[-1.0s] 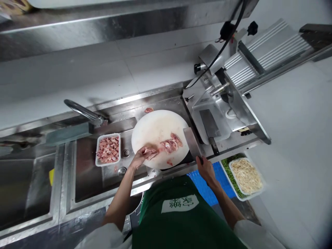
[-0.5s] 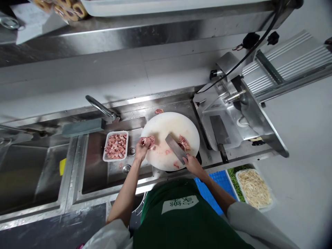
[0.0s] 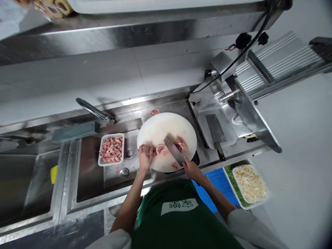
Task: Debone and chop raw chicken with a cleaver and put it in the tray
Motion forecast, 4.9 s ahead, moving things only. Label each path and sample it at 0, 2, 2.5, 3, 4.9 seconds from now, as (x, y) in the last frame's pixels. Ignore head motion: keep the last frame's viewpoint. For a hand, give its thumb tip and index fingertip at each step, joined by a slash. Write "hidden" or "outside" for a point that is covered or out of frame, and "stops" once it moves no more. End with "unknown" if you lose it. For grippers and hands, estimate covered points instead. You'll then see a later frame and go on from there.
steel cleaver: (175, 151) (166, 147) (153, 147) hidden (158, 139)
raw chicken piece: (150, 150) (154, 151) (152, 152) (152, 152) (155, 156)
left hand: (153, 149)/(153, 148) (151, 154)/(156, 151) (125, 169)/(125, 166) (142, 161)/(144, 159) (154, 160)/(154, 158)
right hand: (183, 163)/(182, 158) (172, 163)/(173, 149) (164, 163)/(163, 153) unknown

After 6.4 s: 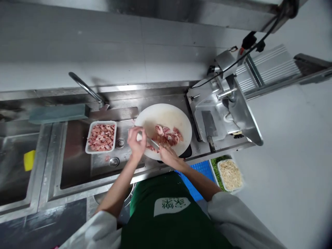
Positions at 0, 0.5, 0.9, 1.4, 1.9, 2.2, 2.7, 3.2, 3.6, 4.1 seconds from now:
steel cleaver: (153, 143) (154, 148) (155, 147) (168, 137) (150, 138) (166, 139) (153, 137) (150, 133) (148, 132) (167, 129)
raw chicken piece: (159, 129) (146, 127) (134, 125) (143, 140) (142, 143) (141, 142) (149, 141) (149, 141) (148, 143) (151, 139)
right hand: (159, 151)/(158, 147) (165, 158)/(163, 155) (167, 160)/(165, 157) (172, 152)/(174, 142) (157, 151)/(157, 145) (171, 151)/(174, 143) (163, 152)/(163, 148) (155, 143)/(157, 140) (154, 145)/(154, 141) (170, 142)/(172, 138)

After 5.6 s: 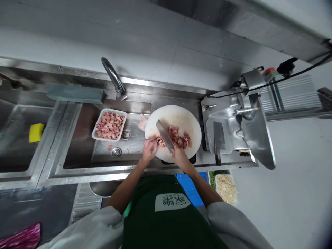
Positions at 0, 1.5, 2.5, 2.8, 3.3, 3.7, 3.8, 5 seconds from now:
steel cleaver: (165, 137) (188, 160) (175, 143) (163, 123) (168, 135) (173, 132) (173, 127) (205, 140)
raw chicken piece: (174, 131) (175, 131) (162, 140) (161, 140) (159, 141) hidden hidden hidden
left hand: (155, 143)/(155, 142) (174, 131)/(173, 131) (158, 147)/(161, 145) (143, 146)/(143, 145) (154, 143)/(159, 141) unknown
right hand: (172, 149)/(173, 143) (197, 175)/(195, 177) (180, 156)/(180, 152) (170, 146)/(171, 143) (172, 150)/(172, 146) (178, 150)/(178, 147) (176, 148)/(177, 144) (202, 154)/(200, 153)

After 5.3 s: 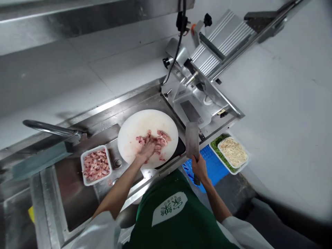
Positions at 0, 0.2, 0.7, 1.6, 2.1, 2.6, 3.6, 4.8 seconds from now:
steel cleaver: (192, 142) (184, 143) (145, 159) hidden hidden (148, 133) (146, 148) (132, 144)
raw chicken piece: hidden (152, 144) (116, 138) (139, 156) (139, 158) (140, 152) (143, 155) hidden
right hand: (192, 155)/(192, 156) (187, 157)/(186, 159) (157, 166)/(157, 165) unknown

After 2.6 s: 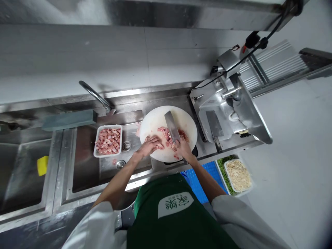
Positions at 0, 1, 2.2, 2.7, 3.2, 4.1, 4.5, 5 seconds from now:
steel cleaver: (173, 129) (166, 141) (153, 133) hidden hidden (168, 144) (158, 134) (154, 138)
raw chicken piece: hidden hidden hidden hidden hidden (148, 136) (157, 143) (152, 146)
left hand: (158, 148)/(162, 144) (159, 149)/(159, 147) (160, 154)/(161, 150) (176, 145)/(180, 143) (178, 143)/(185, 142) (146, 136)/(146, 132) (143, 155)/(144, 150) (154, 150)/(157, 147)
right hand: (176, 141)/(177, 139) (174, 153)/(175, 151) (160, 147)/(160, 146) unknown

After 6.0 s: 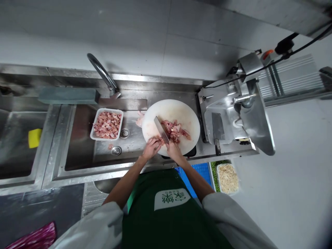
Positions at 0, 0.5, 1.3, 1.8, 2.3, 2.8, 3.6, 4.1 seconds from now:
steel cleaver: (162, 131) (159, 132) (174, 119) (213, 150) (188, 149) (174, 139) stops
raw chicken piece with skin: (186, 135) (186, 135) (186, 135) (186, 134) (165, 115) (147, 121) (154, 132) (160, 137)
left hand: (161, 146)/(162, 144) (159, 145)/(161, 144) (161, 147)/(161, 144) (189, 136)/(191, 135) (176, 116)/(171, 116) (157, 119)/(152, 124) (151, 132)/(154, 128) (161, 139)/(163, 140)
right hand: (167, 145)/(167, 143) (164, 146)/(164, 144) (176, 135)/(175, 133) (210, 160)/(206, 162) (193, 165)/(191, 166) (179, 150)/(179, 151) (181, 156)/(181, 157) (180, 156)/(180, 157)

